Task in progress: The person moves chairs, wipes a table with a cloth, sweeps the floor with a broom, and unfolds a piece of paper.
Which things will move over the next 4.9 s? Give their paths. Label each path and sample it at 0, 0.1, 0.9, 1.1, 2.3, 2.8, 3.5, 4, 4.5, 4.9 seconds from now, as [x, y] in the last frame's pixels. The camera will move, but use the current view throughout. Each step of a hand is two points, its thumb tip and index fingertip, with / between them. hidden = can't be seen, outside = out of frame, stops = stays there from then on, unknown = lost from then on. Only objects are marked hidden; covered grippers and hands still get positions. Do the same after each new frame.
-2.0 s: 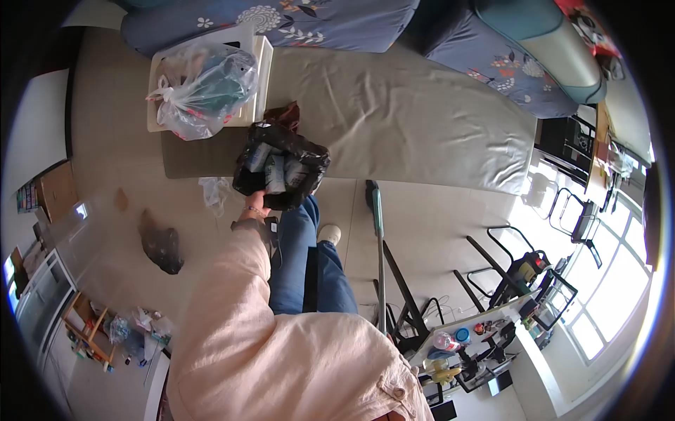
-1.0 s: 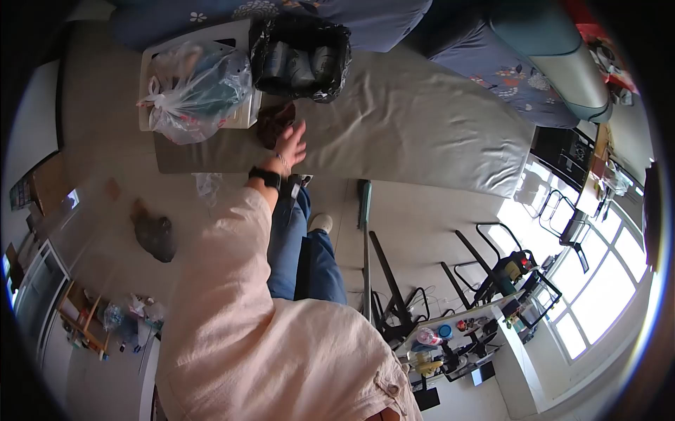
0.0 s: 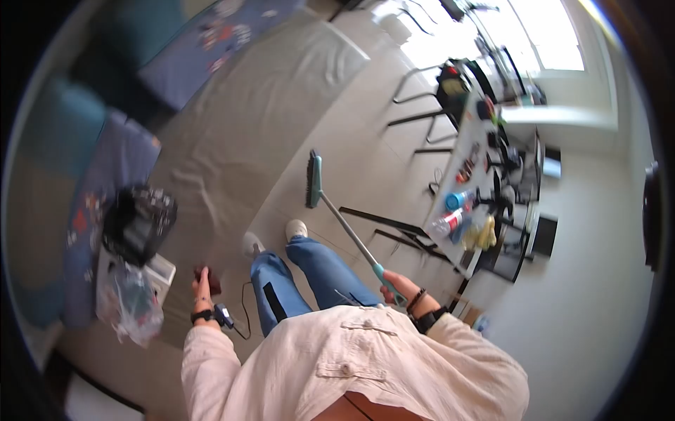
dark brown cloth: [210, 280] [207, 274] [286, 116] [362, 50] [490, 35] [484, 42] [491, 53] [485, 51] stops
teal broom with metal handle: [348, 229] [359, 221] [462, 132] [467, 105] [480, 35] [472, 51] [478, 61] [473, 59] stops
green toy figure: hidden hidden [500, 121] [500, 121] [500, 121] [500, 121] [500, 127] [507, 132] [500, 113] [505, 111]
left hand: [205, 268]/[206, 274] [201, 260]/[200, 263] [280, 113]/[271, 107] [355, 48]/[336, 48] [475, 38]/[478, 42] [473, 43]/[471, 42] [480, 53]/[477, 52] [474, 51]/[472, 50] stops
right hand: [383, 274]/[378, 276] [390, 267]/[385, 268] [470, 174]/[464, 170] [476, 139]/[465, 134] [482, 35]/[481, 36] [497, 116]/[493, 119] [499, 120]/[498, 128] [507, 131]/[503, 129] [498, 110]/[501, 118] [502, 108]/[507, 120]

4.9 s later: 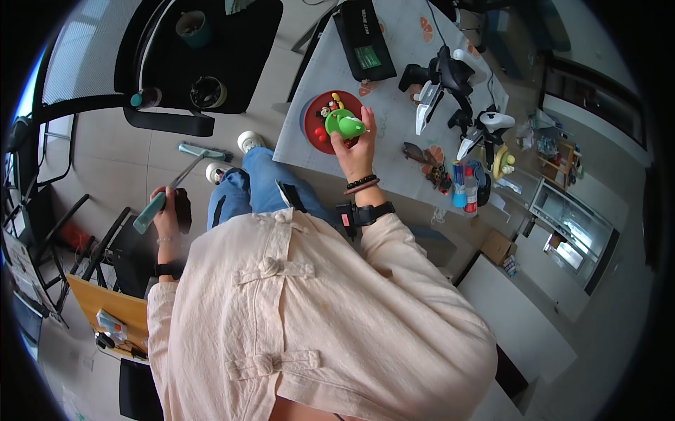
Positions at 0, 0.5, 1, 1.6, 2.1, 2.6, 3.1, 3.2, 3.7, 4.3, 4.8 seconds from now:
dark brown cloth: [182, 210] [184, 211] [185, 210] [186, 211] [160, 217] [99, 245] [43, 193] [36, 184] hidden hidden hidden
teal broom with metal handle: [185, 173] [183, 176] [183, 173] [183, 175] [158, 182] [90, 209] [40, 198] [32, 185] hidden hidden hidden
green toy figure: [345, 125] [345, 125] [377, 116] [344, 129] [342, 129] [342, 129] [342, 129] [342, 129] [342, 129] hidden hidden
left hand: [170, 189]/[166, 188] [172, 189]/[168, 189] [172, 188]/[168, 187] [173, 189]/[169, 189] [144, 200]/[139, 198] [90, 230]/[87, 225] [56, 218]/[52, 205] [46, 204]/[42, 192] unknown
right hand: [335, 130]/[362, 109] [319, 142]/[365, 109] [371, 116]/[365, 108] [321, 140]/[352, 116] [335, 179]/[343, 166] [104, 222]/[102, 210] [31, 228]/[42, 214] [26, 212]/[36, 196] unknown

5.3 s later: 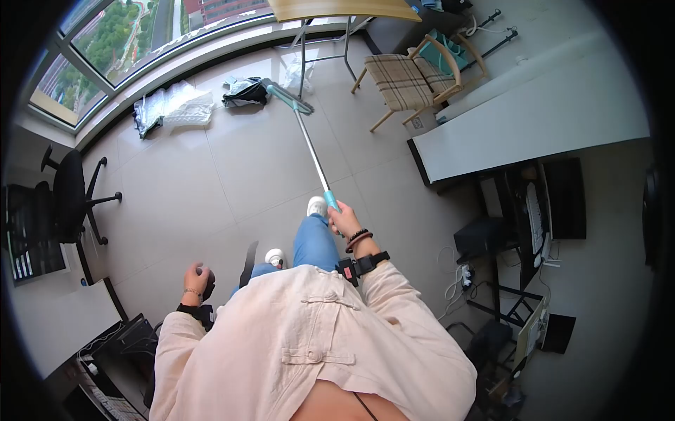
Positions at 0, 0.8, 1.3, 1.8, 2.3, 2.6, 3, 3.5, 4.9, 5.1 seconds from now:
dark brown cloth: [208, 283] [251, 208] [232, 206] [250, 204] [257, 177] [263, 209] [225, 205] [213, 185] [224, 142] [222, 138]
teal broom with metal handle: [313, 154] [280, 24] [302, 20] [331, 32] [289, 12] [256, 20] [190, 46] [147, 45] [203, 84] [234, 89]
crumpled black and gray mailer bag: [245, 93] [237, 97] [207, 225] stops
white bubble wrap packaging: [175, 108] [175, 108] [175, 108] [175, 108] [175, 108] [175, 108] [175, 108] [136, 100] [167, 165] [167, 165]
sheet of paper with handwriting: hidden [230, 75] [230, 75] [230, 75] [230, 75] [230, 75] [214, 112] [211, 139] stops
left hand: [207, 270]/[202, 266] [242, 198]/[239, 205] [223, 193]/[221, 198] [241, 189]/[237, 195] [247, 167]/[245, 174] [248, 200]/[247, 209] [211, 199]/[213, 207] [199, 185]/[203, 193] [216, 142]/[218, 145] [215, 135]/[216, 139]
right hand: [329, 208]/[328, 203] [305, 84]/[305, 86] [373, 84]/[373, 92] [364, 91]/[364, 94] [348, 65]/[344, 73] [288, 45]/[289, 49] [245, 73]/[247, 78] [194, 41]/[197, 44] [258, 68]/[260, 68] [276, 76]/[282, 76]

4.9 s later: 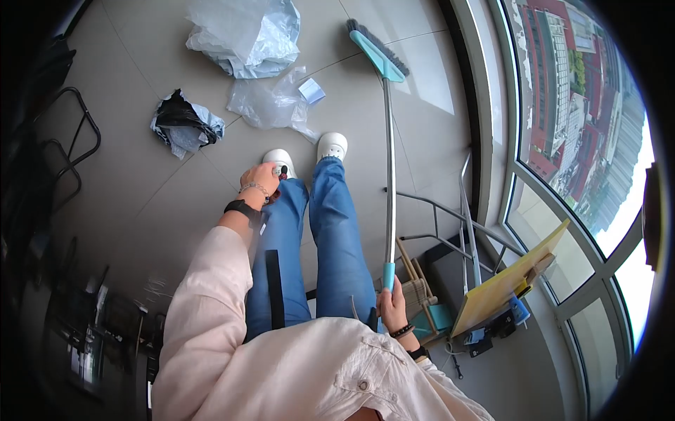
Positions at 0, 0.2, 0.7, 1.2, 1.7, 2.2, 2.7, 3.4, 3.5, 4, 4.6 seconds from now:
dark brown cloth: [274, 189] [303, 134] [314, 115] [303, 235] [350, 368] [421, 408] [439, 411] outside outside outside outside
teal broom with metal handle: [390, 168] [388, 161] [387, 167] [560, 350] stops
sheet of paper with handwriting: [311, 92] [311, 92] [323, 92] [337, 187] [454, 315] [512, 335] [530, 360] [552, 373] [564, 364] [509, 398] [584, 346]
left hand: [274, 171]/[272, 170] [309, 117]/[304, 116] [316, 98]/[314, 99] [340, 183]/[338, 170] [405, 351]/[353, 335] [464, 390]/[459, 377] [473, 408]/[464, 400] outside outside outside/[543, 409] outside/[450, 412]
right hand: [386, 288]/[391, 274] [374, 284]/[373, 290] [364, 303]/[373, 294] [392, 288]/[427, 259] [485, 324]/[463, 313] [523, 337]/[511, 319] [532, 379]/[515, 357] [507, 408]/[491, 400] [529, 379]/[523, 372] [534, 381]/[542, 387] [599, 320]/[597, 311]

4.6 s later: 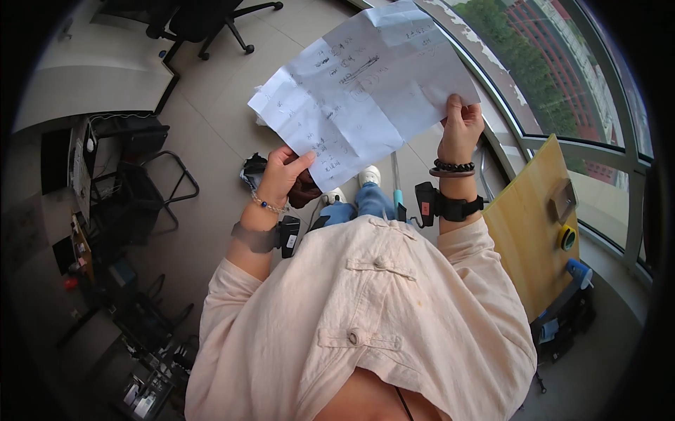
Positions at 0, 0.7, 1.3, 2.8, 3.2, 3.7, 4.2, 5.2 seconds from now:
dark brown cloth: [304, 189] [283, 190] [268, 192] [265, 193] [268, 196] [269, 207] stops
teal broom with metal handle: [397, 174] [397, 174] [397, 174] [398, 181] [429, 167] [403, 170] [401, 175] [391, 123]
sheet of paper with handwriting: [362, 93] [361, 102] [359, 108] [344, 114] [337, 112] [322, 119] [308, 127] [287, 136]
left hand: [313, 155]/[315, 146] [290, 153]/[296, 146] [278, 155]/[286, 148] [271, 154]/[278, 148] [269, 158]/[276, 150] [266, 171]/[271, 166] [264, 179]/[268, 172] [256, 187]/[262, 184]
right hand: [455, 94]/[454, 94] [459, 130]/[457, 128] [457, 143]/[456, 141] [386, 210]/[396, 191] [430, 190]/[431, 182] [409, 189]/[408, 190] [428, 201]/[423, 194] [403, 134]/[401, 129]

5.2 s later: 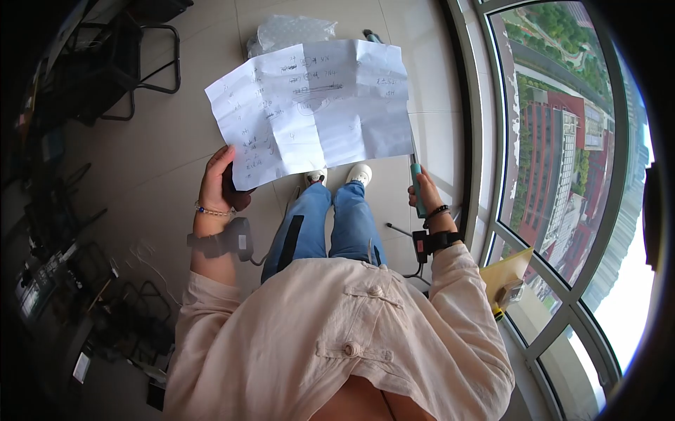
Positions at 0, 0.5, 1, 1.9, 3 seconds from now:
dark brown cloth: [236, 192] [231, 194] [233, 199] [233, 219] [247, 246]
teal broom with metal handle: [413, 156] [343, 169] [372, 184] [376, 215] [405, 283]
white bubble wrap packaging: [290, 34] [259, 42] [175, 120] stops
sheet of paper with handwriting: [311, 107] [296, 110] [305, 109] [334, 123] [430, 202]
left hand: [234, 149]/[242, 148] [221, 152]/[231, 146] [226, 157]/[239, 148] [230, 164]/[246, 155] [272, 183]/[288, 182]
right hand: [419, 175]/[416, 166] [337, 152]/[333, 160] [392, 221]/[388, 209] [392, 260]/[390, 248] [497, 249]/[480, 227]

